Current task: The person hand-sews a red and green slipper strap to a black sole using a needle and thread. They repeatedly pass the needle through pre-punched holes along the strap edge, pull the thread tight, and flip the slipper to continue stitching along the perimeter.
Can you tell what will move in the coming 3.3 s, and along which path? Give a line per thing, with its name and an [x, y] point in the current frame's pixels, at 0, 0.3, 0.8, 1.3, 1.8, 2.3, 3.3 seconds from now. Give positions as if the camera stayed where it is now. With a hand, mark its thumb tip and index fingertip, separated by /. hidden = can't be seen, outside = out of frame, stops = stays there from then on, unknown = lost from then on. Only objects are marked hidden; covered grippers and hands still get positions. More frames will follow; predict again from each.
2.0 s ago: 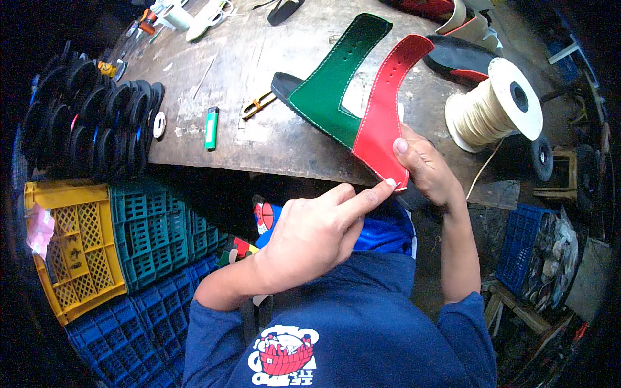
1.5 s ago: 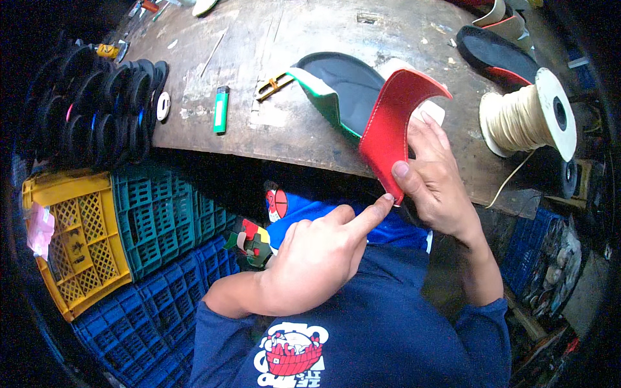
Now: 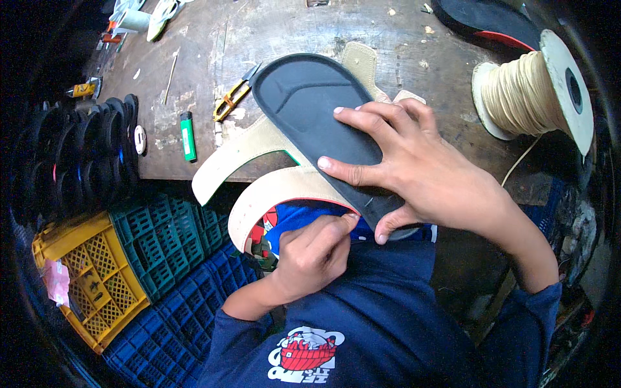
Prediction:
black slipper with red and green straps: [335, 144] [334, 142] [339, 117] [336, 121] [340, 129] [336, 132] [333, 119]
yellow-handled stitching awl: hidden [324, 234] [324, 234] [324, 234] [352, 215] [325, 250] [348, 244]
left hand: [341, 230]/[353, 215] [302, 234]/[311, 225] [378, 180]/[375, 154] [352, 186]/[346, 174] [367, 218]/[347, 224] [336, 223]/[333, 257] [358, 259]/[339, 247]
right hand: [387, 231]/[328, 168] [401, 218]/[384, 189] [396, 176]/[396, 163] [384, 204]/[375, 189] [391, 201]/[383, 190] [376, 191]/[375, 184] [354, 190]/[358, 180]

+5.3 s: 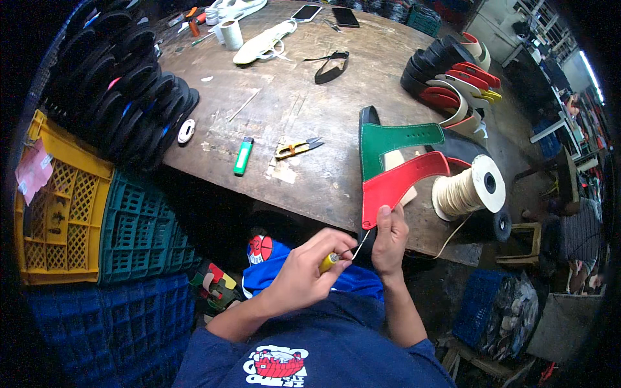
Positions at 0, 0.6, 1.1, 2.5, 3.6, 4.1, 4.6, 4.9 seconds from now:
black slipper with red and green straps: [380, 179] [375, 181] [352, 180] [365, 176] [365, 174] [336, 177] [328, 189] [328, 177]
yellow-handled stitching awl: [331, 260] [331, 232] [216, 193] [349, 210] [348, 220] [301, 251] [277, 248] [276, 252]
length of cream thread: hidden hidden [277, 186] [285, 180] [285, 180] [289, 184] [299, 191] [299, 191]
left hand: [347, 258]/[346, 254] [352, 234]/[347, 221] [209, 182]/[228, 147] [374, 214]/[369, 210] [371, 223]/[374, 216] [319, 241]/[316, 234] [281, 245]/[275, 231] [292, 248]/[293, 226]
right hand: [385, 207]/[371, 219] [364, 216]/[359, 216] [367, 205]/[356, 217] [365, 202]/[366, 195] [364, 190]/[370, 179] [357, 184]/[360, 179] [365, 193]/[382, 180] [328, 213]/[330, 182]

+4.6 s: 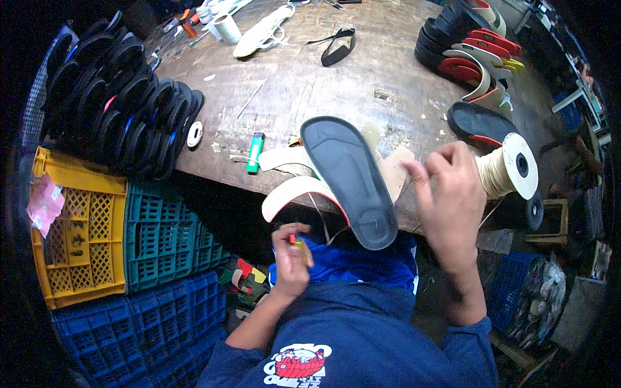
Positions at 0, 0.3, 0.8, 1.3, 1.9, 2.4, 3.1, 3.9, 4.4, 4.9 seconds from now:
black slipper with red and green straps: [347, 181] [348, 166] [385, 171] [380, 179] [368, 175] [355, 188] [355, 188] [373, 177] [363, 182] [364, 184]
yellow-handled stitching awl: [300, 245] [298, 251] hidden hidden hidden hidden hidden [345, 248] [345, 248] hidden
left hand: [303, 242]/[296, 227] [315, 245]/[314, 221] [379, 239]/[403, 213] [370, 245]/[400, 216] [354, 252]/[377, 227] [349, 251]/[364, 238] [354, 250]/[367, 237] [372, 207]/[374, 200] [342, 245]/[329, 233] [365, 253]/[363, 238]
right hand: [387, 183]/[406, 166] [350, 206]/[350, 172] [414, 177]/[392, 170] [411, 181]/[388, 171] [385, 201]/[372, 199] [393, 256]/[359, 195] [389, 256]/[357, 198] [401, 209]/[403, 195] [389, 231]/[381, 217] [396, 228]/[389, 218]

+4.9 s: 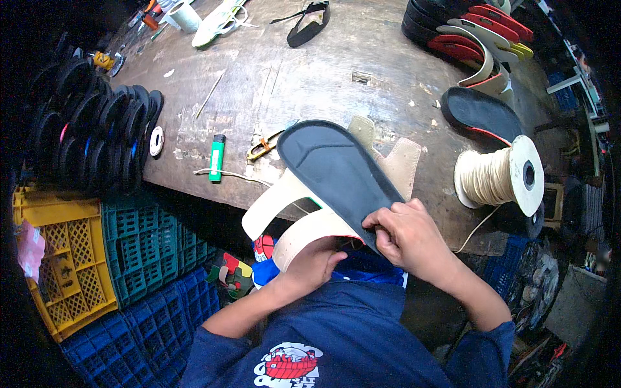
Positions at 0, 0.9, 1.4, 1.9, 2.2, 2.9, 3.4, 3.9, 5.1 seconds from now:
black slipper with red and green straps: [342, 184] [337, 191] [351, 172] [382, 162] [381, 160] [382, 156] [404, 164] [397, 165] [395, 168]
yellow-handled stitching awl: hidden hidden [354, 282] [363, 203] [370, 207] [351, 222] [310, 268] [288, 260] [339, 234]
length of cream thread: [247, 178] [247, 178] [247, 178] [247, 178] [247, 178] [267, 191] [261, 217] [274, 217] [283, 198]
left hand: [346, 257]/[345, 239] [324, 278]/[327, 291] [363, 291]/[345, 279] [388, 207]/[379, 206] [394, 208]/[381, 209] [384, 230]/[360, 212] [345, 268]/[346, 248] [314, 256]/[318, 249] [375, 233]/[361, 215]
right hand: [379, 233]/[370, 224] [364, 228]/[371, 217] [378, 216]/[372, 205] [395, 206]/[389, 179] [388, 195]/[386, 172] [405, 188]/[383, 198] [410, 211]/[390, 205] [397, 211]/[384, 210] [376, 229]/[382, 207]

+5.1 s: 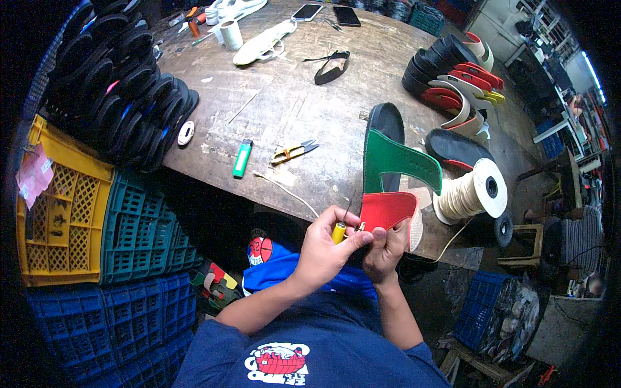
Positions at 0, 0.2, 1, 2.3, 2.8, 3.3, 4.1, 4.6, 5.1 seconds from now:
black slipper with red and green straps: [386, 184] [373, 180] [371, 177] [376, 170] [373, 175] [362, 175] [322, 186] [359, 189] [358, 192]
yellow-handled stitching awl: [339, 232] [331, 232] [342, 234] [361, 199] [360, 207] [323, 231] [275, 260] hidden hidden
length of cream thread: [296, 197] [295, 195] [275, 199] [286, 196] stops
left hand: [368, 232]/[357, 219] [347, 222]/[347, 214] [361, 234]/[358, 224] [385, 204]/[380, 203] [384, 212]/[381, 209] [364, 220]/[367, 216] [287, 256]/[282, 246] [352, 253]/[374, 229] [347, 244]/[376, 221]
right hand: [369, 230]/[373, 218] [373, 219]/[370, 210] [390, 203]/[368, 212] [377, 184]/[382, 166] [371, 195]/[382, 182] [366, 187]/[369, 176] [325, 229]/[336, 190] [388, 195]/[368, 185] [390, 196]/[365, 186]

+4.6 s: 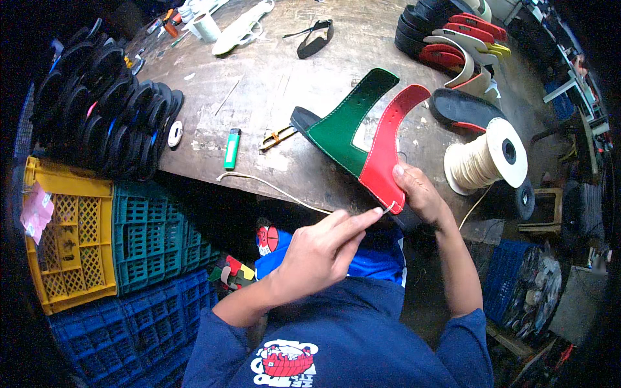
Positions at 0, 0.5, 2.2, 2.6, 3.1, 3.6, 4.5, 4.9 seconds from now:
black slipper with red and green straps: [359, 165] [358, 168] [335, 183] [334, 180] [345, 176] [342, 153] [349, 170] [339, 176]
yellow-handled stitching awl: hidden hidden hidden hidden [322, 233] [322, 233] [345, 234] [328, 251]
left hand: [357, 237]/[378, 208] [351, 227]/[381, 200] [332, 249]/[345, 237] [333, 241]/[342, 234] [227, 190]/[235, 174] [352, 196]/[356, 184] [348, 243]/[342, 228] [331, 240]/[325, 267]
right hand: [392, 168]/[370, 158] [394, 169]/[367, 160] [377, 253]/[334, 193] [376, 253]/[335, 192] [382, 222]/[376, 209] [374, 196]/[374, 186] [380, 214]/[372, 203] [370, 204]/[368, 196]

